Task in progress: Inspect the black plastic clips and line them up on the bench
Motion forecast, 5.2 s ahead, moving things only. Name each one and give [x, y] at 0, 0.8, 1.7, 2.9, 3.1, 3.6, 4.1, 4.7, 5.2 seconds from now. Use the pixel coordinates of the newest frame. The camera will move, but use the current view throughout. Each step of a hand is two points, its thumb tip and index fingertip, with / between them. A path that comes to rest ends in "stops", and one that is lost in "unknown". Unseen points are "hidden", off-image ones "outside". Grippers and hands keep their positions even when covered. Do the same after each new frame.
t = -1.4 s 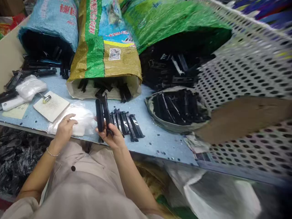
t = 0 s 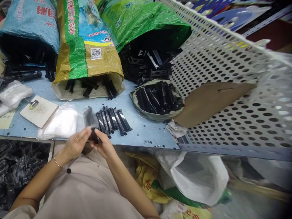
bunch of black plastic clips: [96, 126] [94, 125] [85, 117] [74, 126] [53, 146] hidden hidden hidden hidden
bunch of black plastic clips: [103, 122] [103, 122] [103, 122] [103, 122] [103, 122] [101, 126] [94, 121] [92, 125] [70, 134]
small clear plastic bag: hidden hidden [66, 119] [74, 123] [55, 141] hidden hidden hidden hidden
small clear plastic bag: hidden hidden hidden hidden hidden hidden [67, 119] [67, 120] [70, 129]
left hand: [83, 138]/[90, 130] [50, 147]/[52, 142] [71, 124]/[66, 125] [78, 149]/[86, 135] [57, 163]/[64, 156] [61, 141]/[63, 138] [73, 122]/[71, 123] [67, 127]/[71, 117] [76, 152]/[83, 139]
right hand: [93, 130]/[88, 134] [96, 133]/[98, 127] [84, 123]/[85, 123] [78, 136]/[77, 136] [77, 145]/[72, 140] [105, 122]/[99, 115] [96, 125]/[93, 122] [91, 131]/[86, 133] [74, 142]/[73, 143]

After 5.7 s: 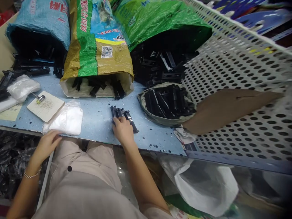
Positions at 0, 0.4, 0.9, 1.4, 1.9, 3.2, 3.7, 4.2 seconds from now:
bunch of black plastic clips: [117, 116] [116, 118] [83, 114] [83, 114] [80, 133] hidden hidden hidden
bunch of black plastic clips: [130, 122] [130, 122] [130, 122] [130, 122] [130, 122] [95, 117] [88, 114] [82, 126]
left hand: [61, 137]/[63, 133] [74, 121]/[73, 123] [70, 120]/[68, 121] [67, 120]/[67, 120] [68, 127]/[76, 117] [74, 117]/[72, 118] [70, 118]/[70, 117] [75, 135]/[85, 125]
right hand: [116, 124]/[114, 119] [118, 125]/[119, 123] [82, 121]/[81, 120] [82, 121]/[83, 121] [82, 136]/[82, 138] [94, 126]/[93, 126] [89, 120]/[88, 117] [82, 128]/[81, 132]

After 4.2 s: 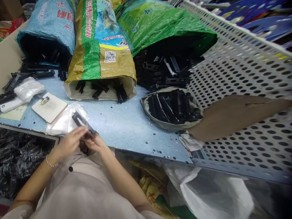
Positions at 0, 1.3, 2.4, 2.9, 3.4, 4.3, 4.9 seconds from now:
bunch of black plastic clips: hidden [90, 121] [125, 125] stops
bunch of black plastic clips: hidden hidden [122, 98] [106, 114] [100, 121] [117, 122] [117, 122]
bunch of black plastic clips: hidden hidden hidden [104, 87] [102, 88] [95, 125] [90, 121]
left hand: [77, 136]/[87, 126] [91, 122]/[93, 121] [98, 117]/[96, 110] [102, 119]/[97, 107] [96, 118]/[95, 112] [92, 115]/[96, 120] [90, 114]/[92, 114]
right hand: [84, 130]/[83, 133] [99, 124]/[95, 125] [122, 102]/[117, 105] [107, 110]/[103, 114] [98, 100]/[97, 99] [98, 115]/[98, 116] [91, 142]/[91, 139]

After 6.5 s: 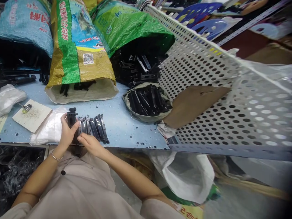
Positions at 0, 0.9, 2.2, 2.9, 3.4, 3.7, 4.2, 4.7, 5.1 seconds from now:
bunch of black plastic clips: [73, 123] [63, 123] [79, 120] [68, 123] [73, 121] [88, 118] [69, 117] [68, 137] [61, 132]
small clear plastic bag: hidden hidden hidden hidden hidden hidden [58, 123] [64, 121] [61, 127]
right hand: [78, 137]/[81, 142] [74, 138]/[75, 141] [89, 129]/[83, 124] [75, 133]/[77, 134] [74, 138]/[74, 126] [87, 131]/[85, 126] [72, 126]/[70, 127] [78, 139]/[71, 145] [62, 147]/[60, 143]

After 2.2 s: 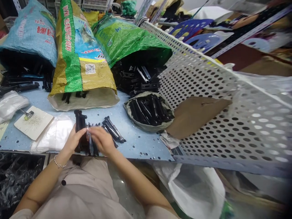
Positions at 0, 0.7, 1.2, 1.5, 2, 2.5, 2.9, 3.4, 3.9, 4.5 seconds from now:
bunch of black plastic clips: [80, 128] [70, 131] [74, 129] [90, 126] [70, 124] [69, 145] [62, 140] hidden hidden hidden
bunch of black plastic clips: hidden [85, 133] [85, 133] [85, 133] [85, 133] [85, 133] [85, 133] [83, 143] [88, 130] hidden
small clear plastic bag: hidden hidden hidden hidden [59, 130] [65, 128] [62, 134] hidden hidden hidden
left hand: [86, 126]/[85, 124] [72, 129]/[71, 121] [68, 130]/[69, 123] [71, 130]/[70, 131] [60, 134]/[61, 134] [57, 134]/[60, 126] [63, 165]/[70, 149] [32, 164]/[36, 160] [69, 130]/[70, 132] [62, 138]/[64, 132]
right hand: [91, 138]/[85, 132] [76, 142]/[79, 143] [75, 147]/[76, 134] [88, 140]/[87, 134] [73, 135]/[71, 135] [80, 148]/[72, 154] [63, 156]/[60, 152] [85, 134]/[79, 132] [90, 133]/[89, 130] unknown

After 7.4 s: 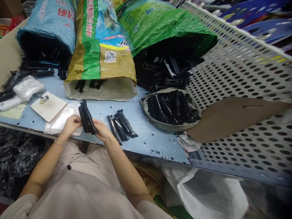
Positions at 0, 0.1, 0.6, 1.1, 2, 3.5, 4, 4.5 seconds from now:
bunch of black plastic clips: [87, 118] [89, 117] [97, 117] [95, 131] [80, 138] hidden hidden hidden
bunch of black plastic clips: [117, 129] [117, 129] [117, 129] [117, 129] [117, 129] [113, 127] [98, 118] [91, 134]
left hand: [83, 123]/[79, 124] [81, 123]/[77, 123] [71, 123]/[78, 122] [72, 122]/[78, 119] [68, 134]/[71, 119] [88, 123]/[87, 124] [81, 123]/[79, 123] [78, 126]/[83, 116]
right hand: [90, 123]/[89, 124] [90, 122]/[90, 123] [97, 122]/[96, 121] [93, 135]/[88, 136] [86, 139]/[83, 141] [113, 132]/[112, 129] [95, 125]/[94, 124] [94, 139]/[91, 141]

